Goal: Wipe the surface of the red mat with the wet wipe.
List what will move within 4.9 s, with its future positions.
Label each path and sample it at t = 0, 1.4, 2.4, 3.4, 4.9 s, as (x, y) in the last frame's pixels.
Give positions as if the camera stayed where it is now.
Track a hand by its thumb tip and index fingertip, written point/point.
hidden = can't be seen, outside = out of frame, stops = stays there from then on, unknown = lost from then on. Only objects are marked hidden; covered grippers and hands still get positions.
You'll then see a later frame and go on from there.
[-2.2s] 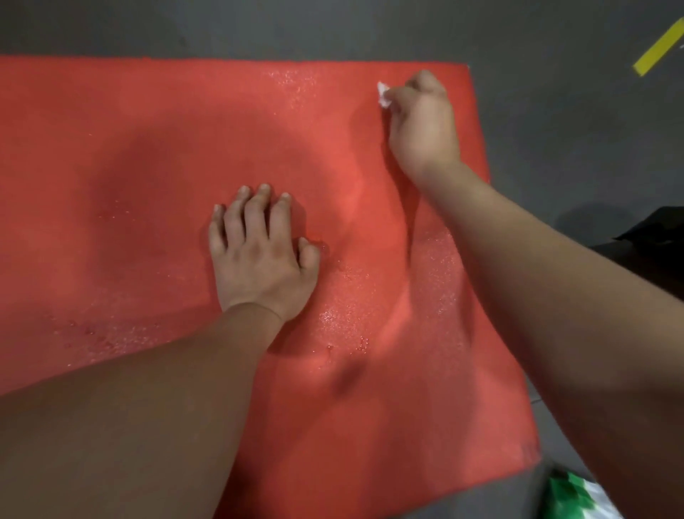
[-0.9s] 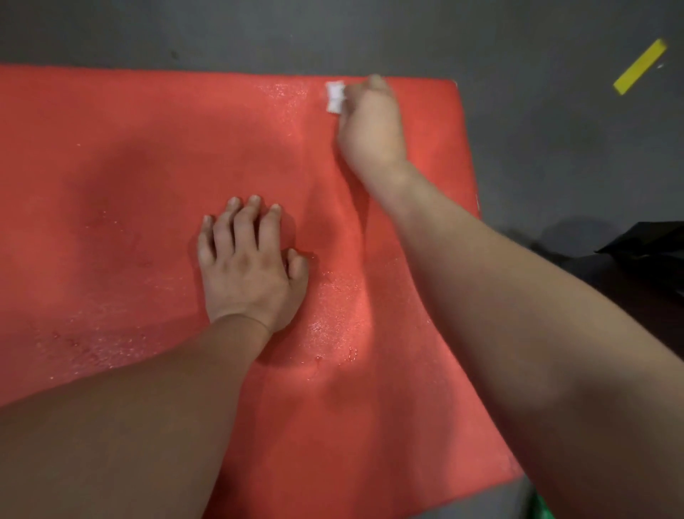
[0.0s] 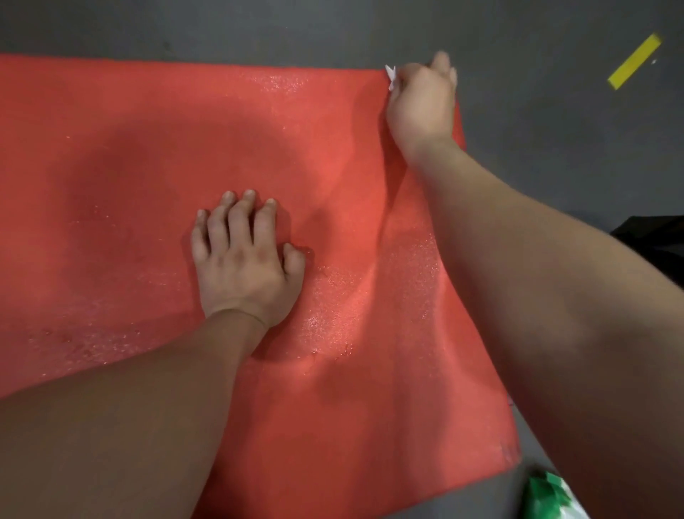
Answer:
crumpled white wet wipe: (391, 76) (347, 271) (359, 146) (325, 111) (297, 169)
left hand: (284, 246)/(262, 204) (278, 258)/(263, 214) (225, 299)/(200, 246) stops
right hand: (401, 73)/(399, 88) (355, 279)/(355, 281) (360, 142)/(374, 154) (329, 110)/(341, 114) (304, 169)/(304, 164)

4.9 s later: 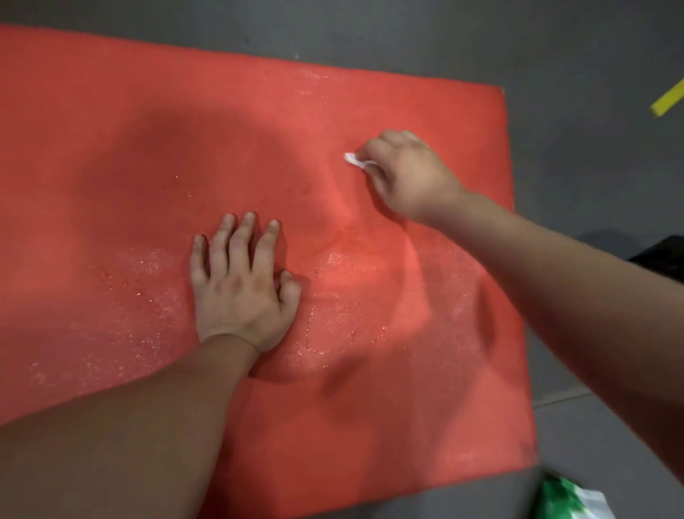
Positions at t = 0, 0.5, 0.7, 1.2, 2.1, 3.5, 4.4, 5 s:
crumpled white wet wipe: (357, 162) (328, 211) (364, 154) (329, 156) (337, 238) (407, 184) (360, 242) (368, 334)
right hand: (365, 162)/(363, 158) (338, 216)/(341, 213) (377, 156)/(379, 158) (344, 160)/(343, 161) (351, 241)/(339, 235) (416, 183)/(423, 189) (376, 248)/(375, 244) (380, 346)/(379, 336)

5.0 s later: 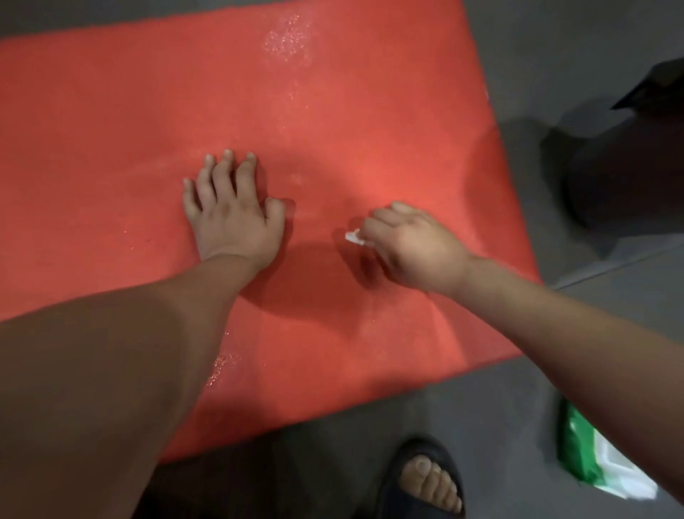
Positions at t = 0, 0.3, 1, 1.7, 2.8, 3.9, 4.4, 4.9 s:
crumpled white wet wipe: (355, 238) (417, 179) (397, 212) (401, 223) (397, 286) (434, 358) (373, 351) (307, 386)
left hand: (270, 199)/(245, 160) (281, 221)/(261, 177) (316, 288)/(288, 238) (317, 289)/(288, 237) (319, 290)/(289, 239) (275, 382)/(258, 324) (253, 375)/(239, 319) (260, 374)/(239, 318)
right hand: (367, 245)/(367, 239) (427, 180)/(427, 178) (402, 212)/(409, 212) (406, 227)/(416, 234) (406, 291)/(409, 295) (446, 374)/(450, 374) (389, 362)/(395, 366) (313, 393)/(326, 388)

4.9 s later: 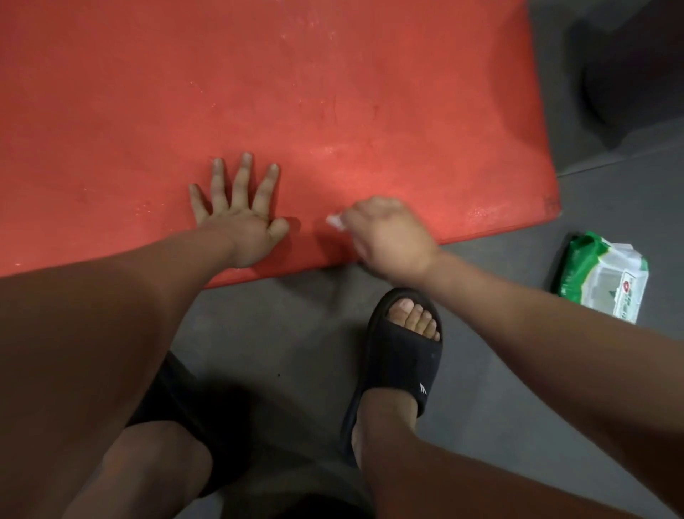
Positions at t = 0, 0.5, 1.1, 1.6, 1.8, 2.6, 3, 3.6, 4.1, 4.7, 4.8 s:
crumpled white wet wipe: (336, 222) (325, 204) (341, 166) (336, 199) (417, 134) (359, 171) (385, 94) (325, 114) (312, 115) (305, 120) (302, 72)
left hand: (290, 219)/(273, 167) (291, 219)/(273, 167) (290, 219)/(273, 166) (289, 220)/(273, 167) (291, 220)/(273, 167) (289, 186)/(272, 146) (286, 134)/(267, 84) stops
right hand: (341, 224)/(351, 227) (335, 206)/(340, 206) (350, 170)/(356, 170) (346, 204)/(351, 203) (423, 135)/(432, 145) (372, 178)/(372, 171) (393, 106)/(398, 111) (339, 123)/(332, 119) (328, 123)/(321, 121) (324, 119)/(309, 121) (318, 70)/(311, 73)

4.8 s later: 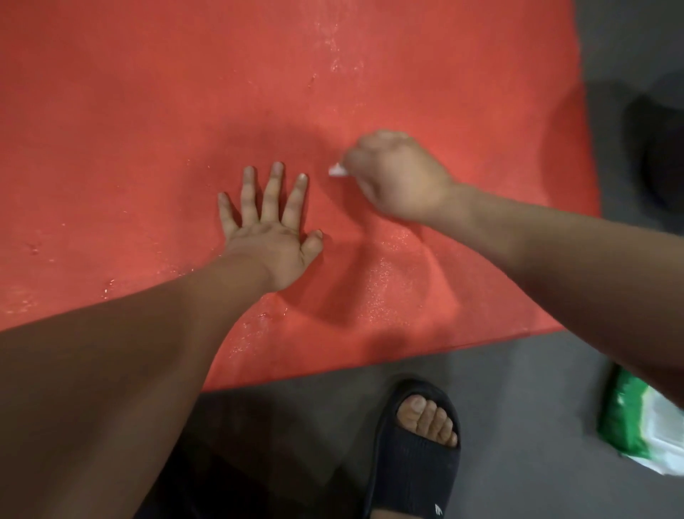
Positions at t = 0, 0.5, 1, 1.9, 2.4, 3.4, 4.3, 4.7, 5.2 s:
crumpled white wet wipe: (338, 170) (324, 151) (347, 242) (397, 96) (422, 71) (400, 61) (395, 41) (400, 27) (424, 40)
left hand: (321, 229)/(300, 173) (322, 228)/(301, 173) (320, 229)/(299, 171) (320, 160)/(283, 107) stops
right hand: (356, 171)/(347, 169) (341, 154)/(334, 150) (364, 248)/(351, 243) (404, 114)/(407, 112) (420, 57)/(431, 66) (406, 65)/(407, 63) (408, 55)/(403, 58) (407, 39)/(408, 47) (429, 54)/(431, 51)

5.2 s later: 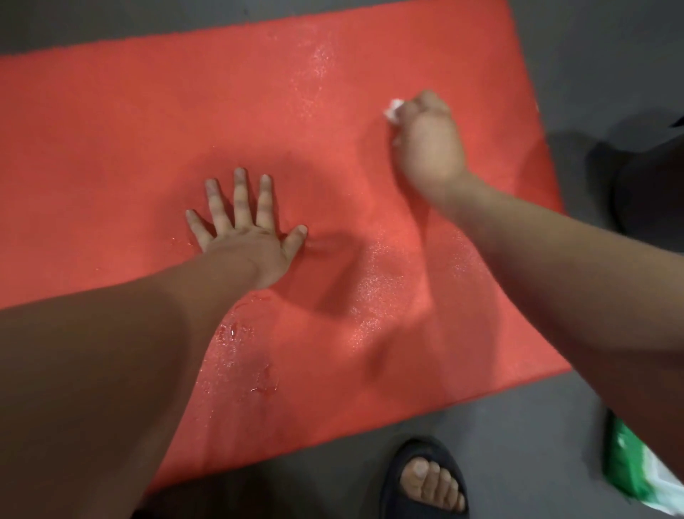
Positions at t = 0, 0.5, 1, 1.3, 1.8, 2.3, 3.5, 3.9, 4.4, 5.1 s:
crumpled white wet wipe: (394, 110) (419, 121) (394, 166) (374, 166) (407, 70) (295, 61) (278, 18) (280, 12) (283, 6) (197, 86)
left hand: (305, 224)/(264, 176) (305, 224)/(264, 176) (305, 224)/(264, 176) (304, 226)/(265, 176) (294, 219)/(240, 148) stops
right hand: (400, 123)/(402, 118) (422, 126)/(428, 133) (395, 174)/(399, 173) (381, 176)/(384, 176) (412, 65)/(417, 70) (312, 73)/(309, 72) (293, 20)/(294, 26) (369, 4)/(363, 0) (296, 4)/(291, 4) (218, 99)/(206, 99)

